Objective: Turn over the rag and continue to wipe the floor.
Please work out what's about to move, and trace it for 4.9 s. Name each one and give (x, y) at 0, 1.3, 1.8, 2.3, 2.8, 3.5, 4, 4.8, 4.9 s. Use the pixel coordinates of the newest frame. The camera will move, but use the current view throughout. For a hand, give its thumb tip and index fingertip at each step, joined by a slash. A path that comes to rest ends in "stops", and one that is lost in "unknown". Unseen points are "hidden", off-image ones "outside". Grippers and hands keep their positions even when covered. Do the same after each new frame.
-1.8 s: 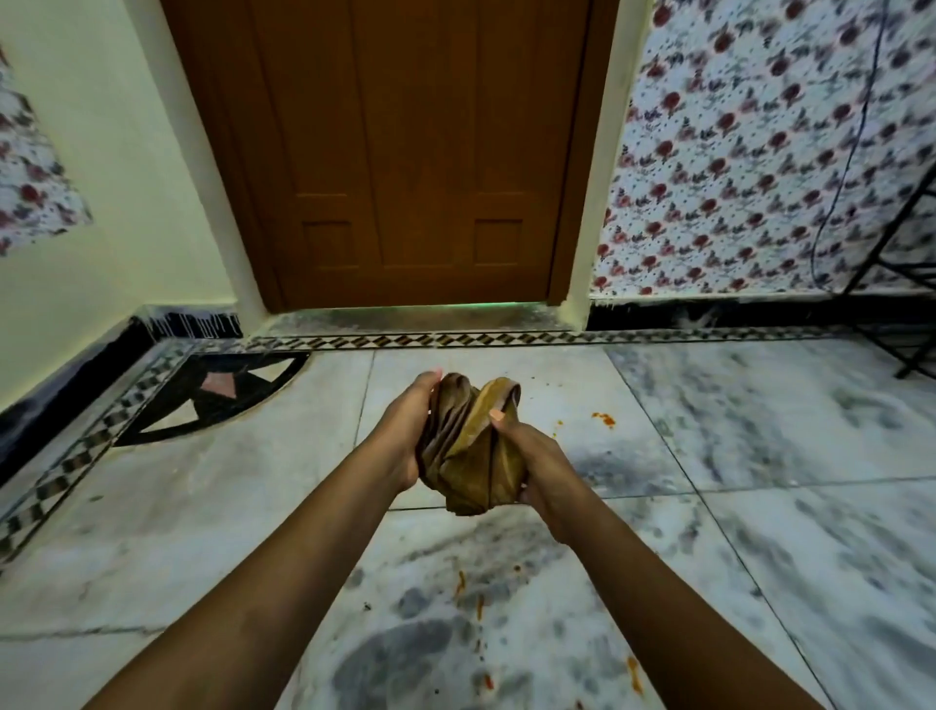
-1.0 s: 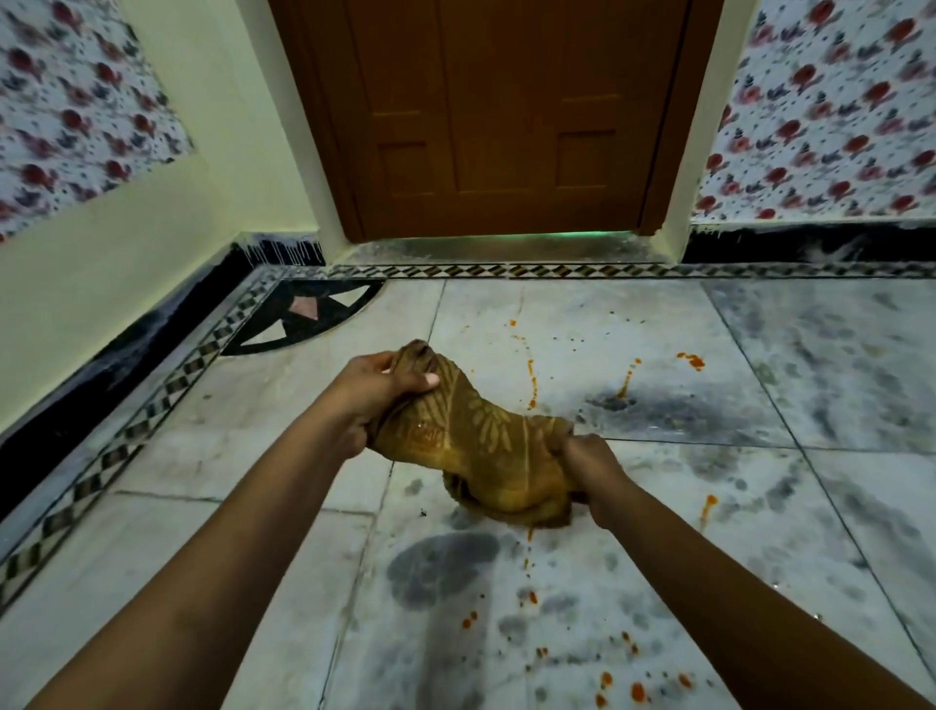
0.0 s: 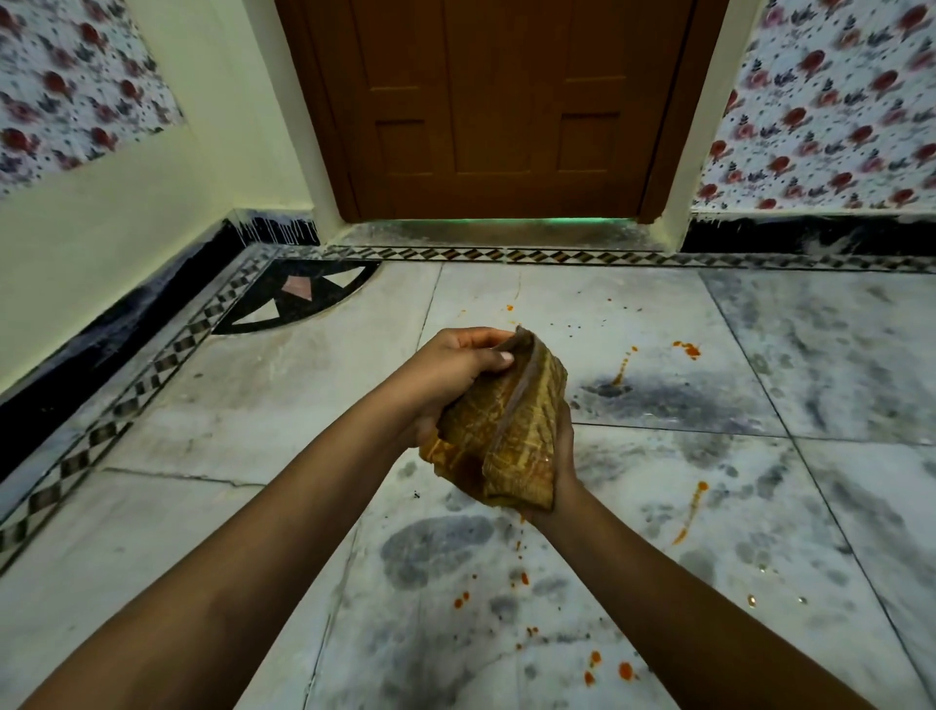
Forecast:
mustard-brown rag: (505, 425) (440, 426) (429, 395) (446, 335) (443, 361) (457, 295) (458, 288) (534, 297) (513, 296)
left hand: (511, 355)/(532, 345) (415, 385)/(460, 402) (462, 387)/(444, 368) (477, 343)/(464, 322) (472, 371)/(459, 358) (481, 296)/(471, 276) (484, 289)/(472, 271) (559, 305)/(557, 287) (539, 304)/(540, 285)
right hand: (561, 403)/(515, 390) (459, 432)/(448, 416) (543, 415)/(555, 397) (533, 373)/(558, 357) stops

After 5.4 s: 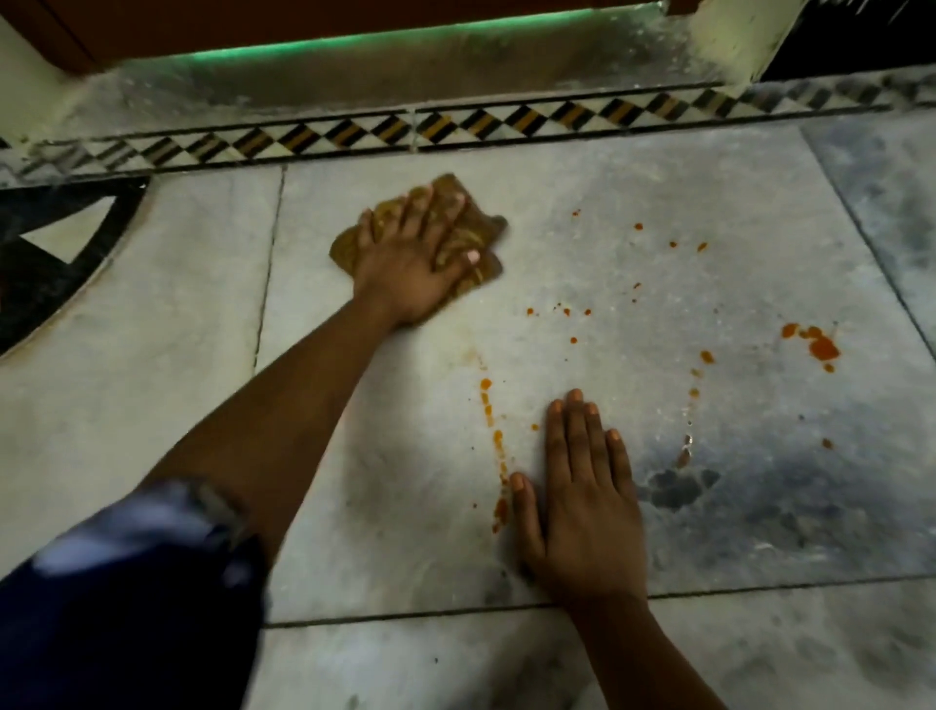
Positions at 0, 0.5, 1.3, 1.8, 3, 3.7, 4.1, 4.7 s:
mustard-brown rag: (420, 239) (400, 234) (425, 366) (407, 431) (355, 394) (367, 333) (555, 354) (505, 308)
left hand: (477, 248)/(458, 195) (455, 232)/(435, 192) (487, 386)/(476, 321) (470, 434)/(460, 369) (410, 387)/(358, 340) (427, 322)/(388, 278) (617, 381)/(615, 322) (562, 316)/(542, 263)
right hand: (521, 473)/(559, 407) (520, 468)/(559, 401) (519, 468)/(561, 403) (571, 485)/(604, 413) (720, 514)/(767, 451) (722, 509)/(768, 447) stops

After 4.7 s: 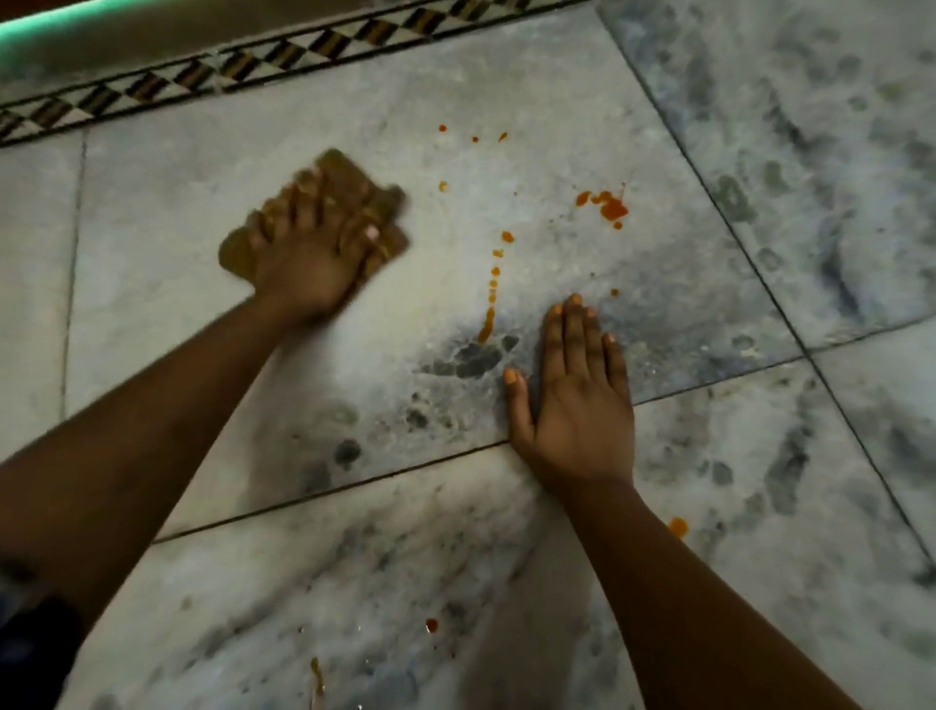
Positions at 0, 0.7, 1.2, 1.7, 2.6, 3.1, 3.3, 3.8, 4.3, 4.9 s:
mustard-brown rag: (313, 227) (315, 164) (454, 153) (418, 149) (426, 159) (464, 231) (460, 322) (419, 364) (520, 134) (597, 181)
left hand: (369, 224)/(347, 178) (369, 155)/(327, 116) (498, 162)/(495, 115) (475, 156)/(455, 110) (494, 156)/(461, 118) (534, 244)/(495, 185) (522, 351)/(514, 280) (497, 388)/(477, 313) (583, 128)/(560, 102) (657, 202)/(653, 151)
right hand: (512, 365)/(560, 304) (612, 309)/(691, 260) (606, 305)/(688, 253) (609, 305)/(692, 260) (609, 310)/(694, 257) (608, 305)/(695, 254) (608, 310)/(695, 260) (612, 311)/(693, 257) (646, 324)/(685, 267) (655, 313)/(695, 266)

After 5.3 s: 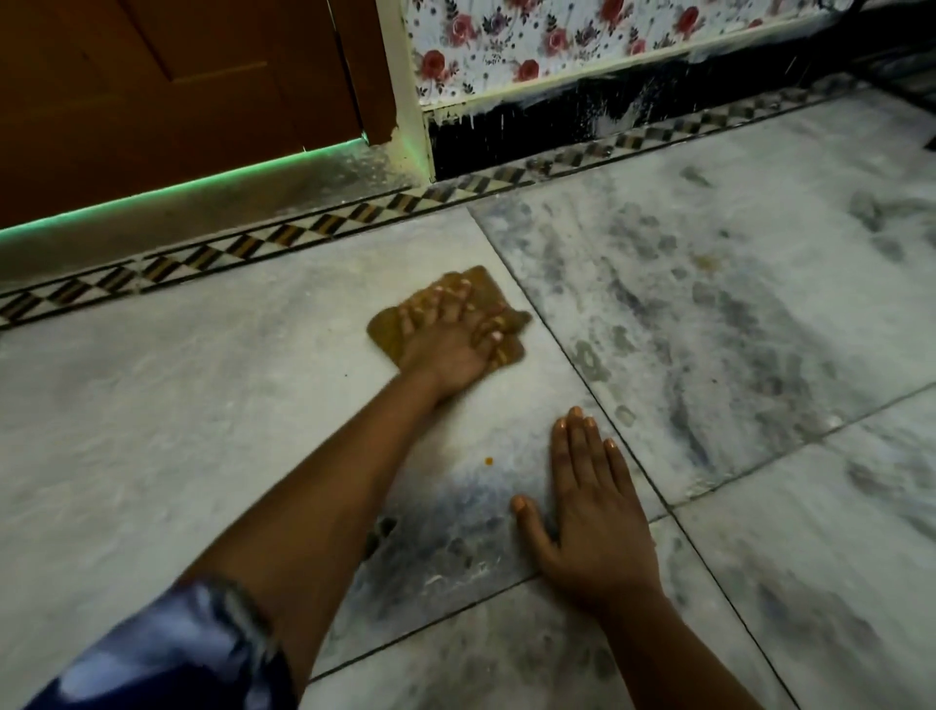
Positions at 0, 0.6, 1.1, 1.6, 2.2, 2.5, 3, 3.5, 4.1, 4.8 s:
mustard-brown rag: (448, 322) (444, 384) (381, 291) (350, 358) (337, 431) (417, 496) outside outside outside outside
left hand: (499, 331)/(492, 301) (500, 402)/(487, 354) (445, 287)/(400, 256) (409, 365)/(396, 322) (409, 439)/(389, 387) (479, 511)/(469, 457) outside outside outside outside/(179, 652)
right hand: (520, 481)/(561, 426) (519, 482)/(565, 423) (519, 487)/(563, 423) (520, 482)/(561, 421) (518, 493)/(562, 415) (522, 481)/(565, 414) outside outside outside outside

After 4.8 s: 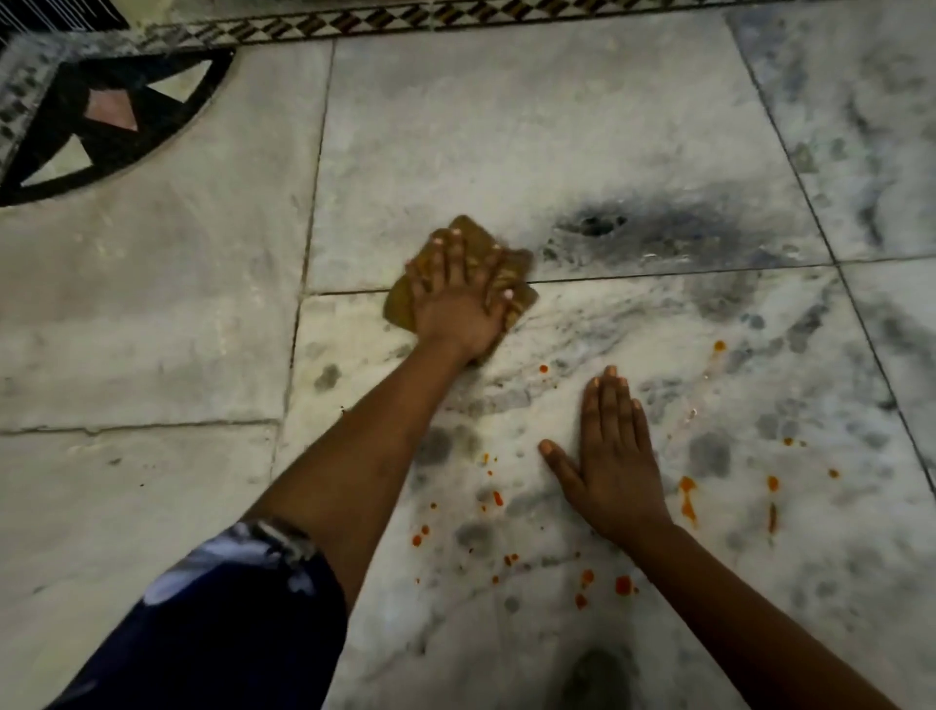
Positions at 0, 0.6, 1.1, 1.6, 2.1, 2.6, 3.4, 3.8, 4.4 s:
mustard-brown rag: (459, 284) (519, 302) (445, 304) (464, 345) (428, 401) (409, 598) (363, 659) (348, 375) (373, 357)
left hand: (507, 288)/(490, 244) (568, 317)/(562, 273) (498, 308)/(482, 266) (516, 345)/(503, 301) (484, 419)/(480, 366) (462, 638)/(472, 568) (412, 702)/(429, 626) (399, 375)/(369, 329) (426, 359)/(404, 317)
right hand: (546, 430)/(593, 381) (546, 430)/(596, 385) (547, 438)/(590, 385) (560, 448)/(593, 374) (567, 451)/(590, 379) (557, 457)/(583, 382) (542, 468)/(573, 388) (539, 464)/(572, 387) (543, 455)/(571, 384)

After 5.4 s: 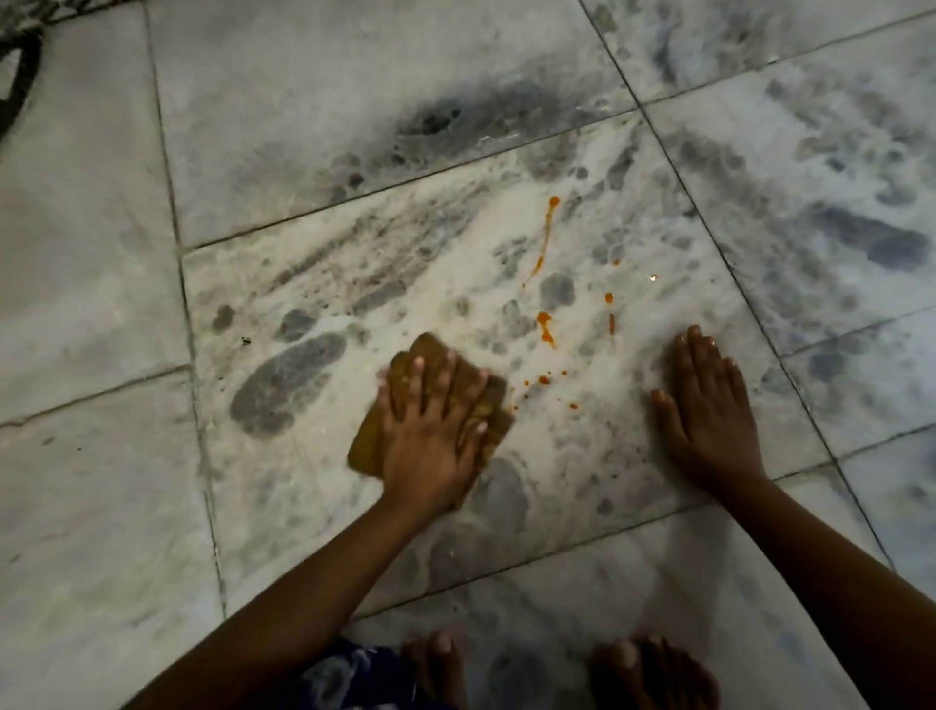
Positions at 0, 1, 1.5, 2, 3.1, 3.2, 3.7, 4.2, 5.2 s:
mustard-brown rag: (430, 417) (403, 316) (474, 422) (543, 475) (568, 265) (532, 279) (557, 310) (490, 310) (557, 186)
left hand: (480, 417)/(475, 370) (439, 293)/(399, 260) (523, 423)/(495, 368) (608, 505)/(584, 431) (622, 268)/(611, 232) (587, 280)/(576, 242) (606, 334)/(611, 294) (538, 316)/(519, 270) (605, 186)/(593, 168)
right hand: (656, 388)/(681, 338) (663, 391)/(691, 342) (666, 391)/(692, 340) (676, 388)/(691, 345) (706, 385)/(720, 341) (706, 385)/(721, 343) (678, 356)/(702, 310) (683, 325)/(707, 283) (676, 316)/(703, 275)

